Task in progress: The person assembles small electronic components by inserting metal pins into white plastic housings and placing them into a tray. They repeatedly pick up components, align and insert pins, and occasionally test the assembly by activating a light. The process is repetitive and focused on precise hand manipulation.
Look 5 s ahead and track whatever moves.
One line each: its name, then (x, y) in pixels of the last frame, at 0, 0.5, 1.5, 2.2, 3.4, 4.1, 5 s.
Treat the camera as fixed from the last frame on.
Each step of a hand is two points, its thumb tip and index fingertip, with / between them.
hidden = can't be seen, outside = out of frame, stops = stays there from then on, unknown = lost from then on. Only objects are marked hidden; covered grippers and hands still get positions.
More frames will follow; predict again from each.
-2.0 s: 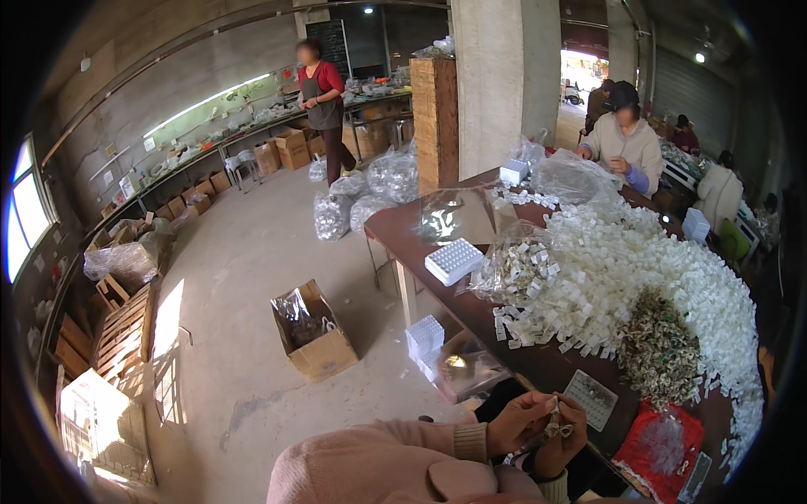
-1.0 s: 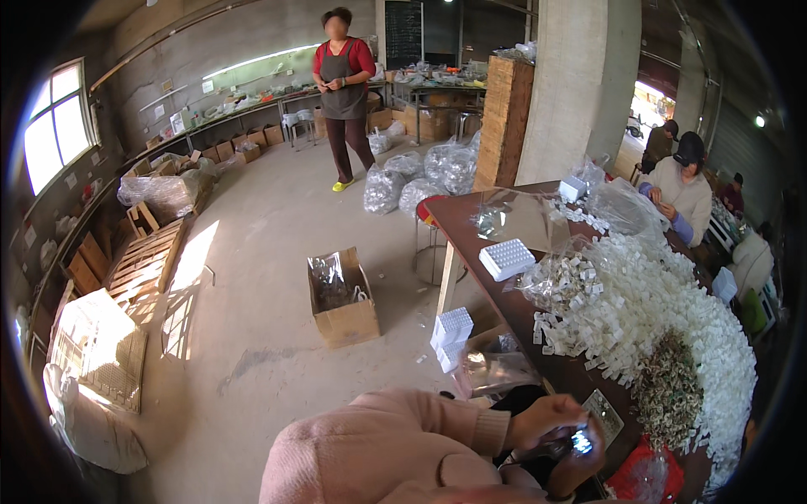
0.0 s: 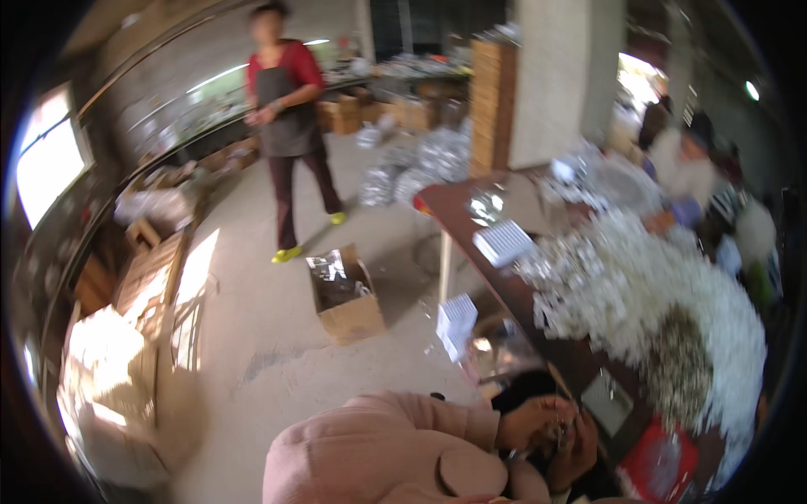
white battery case with LED string: (559, 432) (553, 433) (562, 434) (568, 439) (580, 439) (590, 436) (568, 422)
left hand: (566, 412)/(569, 412) (559, 416)/(565, 418) (567, 416)/(572, 416) (573, 425)/(579, 425) (585, 424)/(591, 424) (588, 424)/(594, 422) (560, 414)/(576, 402)
right hand: (569, 428)/(578, 417) (611, 468)/(617, 461) (637, 460)/(641, 456) (645, 465)/(649, 461) (660, 458)/(662, 453) (608, 441)/(613, 436) (600, 426)/(604, 423)

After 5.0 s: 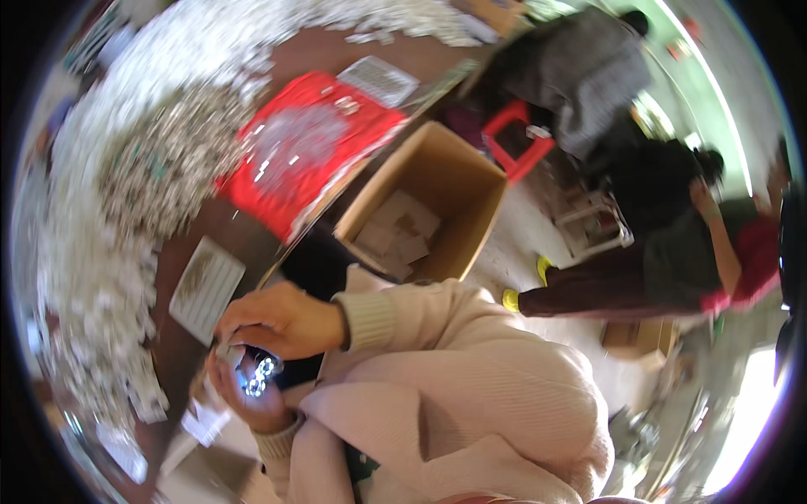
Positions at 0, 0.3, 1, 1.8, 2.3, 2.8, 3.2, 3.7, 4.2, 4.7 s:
white battery case with LED string: (250, 368) (255, 362) (264, 356) (249, 352) (250, 351) (256, 341) (215, 312) (258, 392) (271, 395) (271, 395)
coiled LED wire bundle: hidden hidden hidden hidden (238, 156) (248, 192) (242, 304) (252, 350) (252, 341) (255, 347)
left hand: (244, 364)/(222, 340) (246, 359)/(227, 337) (250, 352)/(243, 343) (230, 346)/(235, 327) (236, 343)/(241, 331) (256, 330)/(249, 321) (216, 293)/(209, 286) (232, 380)/(227, 374) (259, 378)/(256, 375) (275, 379)/(264, 374)
right hand: (239, 335)/(233, 331) (250, 345)/(230, 343) (271, 335)/(253, 327) (251, 156)/(241, 151) (249, 161)/(242, 156) (262, 181)/(252, 179) (219, 286)/(205, 280) (299, 331)/(287, 334) (278, 340)/(275, 336) (281, 352)/(271, 339)

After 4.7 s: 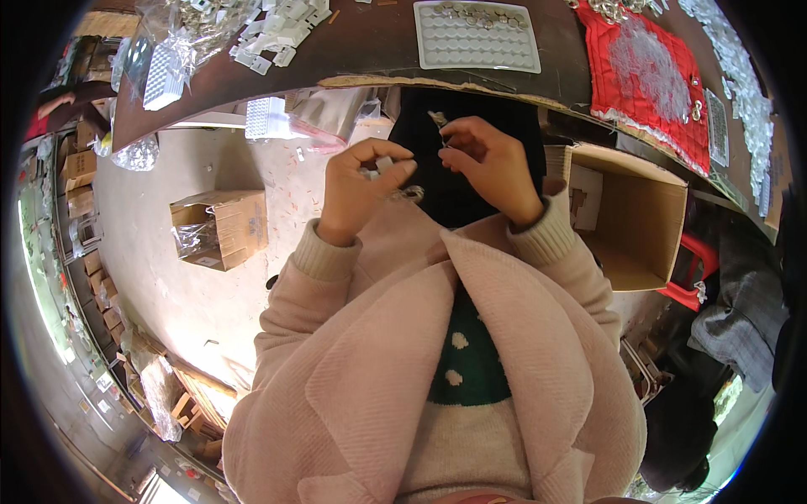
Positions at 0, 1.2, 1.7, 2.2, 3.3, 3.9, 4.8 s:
white battery case with LED string: (386, 170) (457, 137) outside hidden hidden hidden hidden
coiled LED wire bundle: (440, 123) (521, 137) (514, 96) (488, 110) (562, 126) (535, 140) (522, 146)
white hinged plastic housing: hidden hidden hidden (262, 49) (440, 91) (439, 107) (433, 92)
left hand: (411, 165)/(405, 150) (441, 131)/(441, 112) outside (269, 57)/(262, 46) (450, 120)/(450, 77) (449, 137)/(436, 96) (436, 127)/(410, 104)
right hand: (443, 154)/(450, 135) (484, 136)/(502, 98) (520, 112)/(520, 92) (489, 125)/(493, 108) (510, 120)/(521, 98) (484, 147)/(482, 117) (463, 139)/(478, 118)

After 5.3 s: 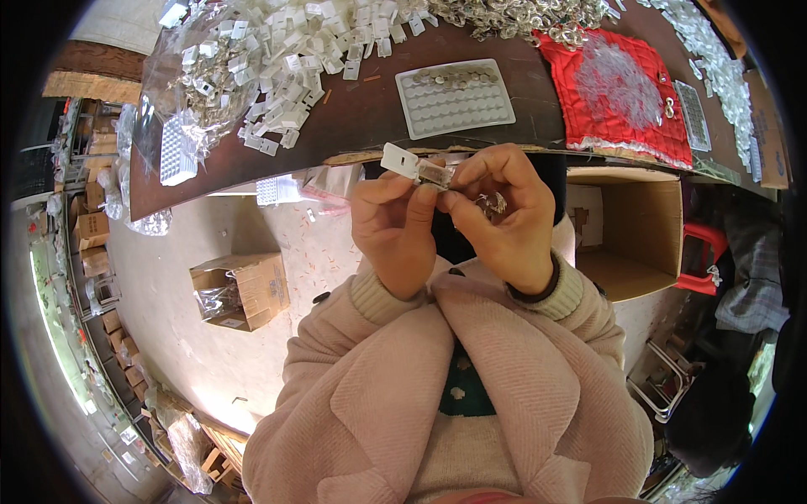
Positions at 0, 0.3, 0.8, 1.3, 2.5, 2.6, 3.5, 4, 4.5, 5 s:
coiled LED wire bundle: (489, 203) (488, 187) (477, 201) (479, 190) (420, 175) (419, 174) (429, 177) (422, 179) (422, 176) (428, 187)
white hinged plastic housing: (416, 166) (413, 164) (405, 163) (410, 165) (387, 133) (385, 133) (404, 128) (396, 132) (401, 130) (405, 133)
left hand: (425, 194)/(401, 185) (420, 193)/(396, 181) (412, 190)/(387, 176) (414, 191)/(393, 177) (382, 155)/(375, 142) (380, 155)/(374, 142) (397, 158)/(394, 143) (385, 152)/(385, 141) (392, 147)/(391, 141) (397, 161)/(392, 146)
right hand: (448, 196)/(461, 178) (462, 192)/(475, 171) (443, 199)/(457, 180) (447, 190)/(465, 166) (452, 94)/(445, 82) (452, 96)/(446, 84) (433, 153)/(416, 125) (441, 132)/(426, 108) (472, 98)/(467, 86) (437, 148)/(431, 126)

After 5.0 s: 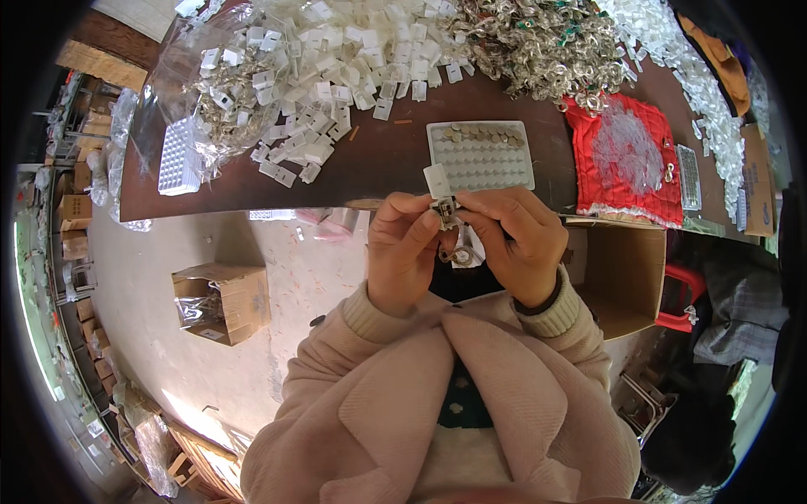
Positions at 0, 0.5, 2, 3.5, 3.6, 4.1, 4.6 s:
coiled LED wire bundle: (456, 249) (453, 267) (462, 272) (492, 275) (486, 278) (486, 274) (506, 269)
white hinged plastic housing: (440, 193) (441, 201) (450, 223) (483, 232) (484, 234) (487, 229) (518, 227)
left hand: (427, 218)/(424, 203) (425, 228)/(428, 212) (430, 220)/(440, 216) (467, 226)/(474, 222) (470, 224)/(478, 217) (472, 222)/(481, 214) (505, 230)/(506, 210)
right hand: (469, 211)/(470, 193) (462, 237)/(458, 218) (465, 236)/(466, 223) (498, 246)/(503, 230) (538, 230)/(542, 216) (608, 188)/(611, 183) (537, 226)/(539, 222)

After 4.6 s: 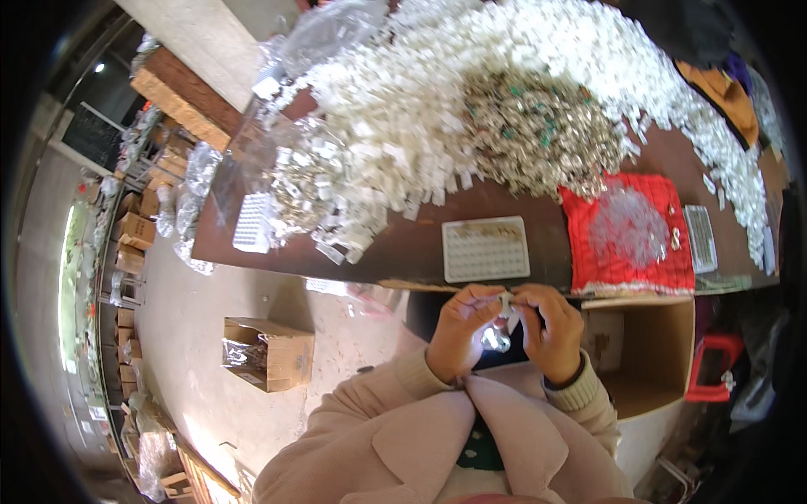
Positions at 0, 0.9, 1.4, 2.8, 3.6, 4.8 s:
coiled LED wire bundle: (494, 339) (472, 355) (456, 331) (463, 336) hidden hidden
white hinged plastic housing: (506, 305) (483, 319) (458, 297) (463, 304) hidden hidden
coiled LED wire bundle: hidden hidden hidden (500, 307) (489, 293) (493, 317)
white hinged plastic housing: hidden hidden hidden hidden (356, 243) (449, 297)
left hand: (497, 307)/(499, 291) (471, 316)/(475, 306) (451, 292)/(466, 283) (490, 303)/(491, 293) (371, 247)/(351, 234) (454, 317)/(447, 296)
right hand: (522, 303)/(520, 299) (495, 323)/(496, 314) (532, 205)/(518, 193) (507, 310)/(504, 291) (490, 300)/(491, 288) (472, 318)/(469, 301)

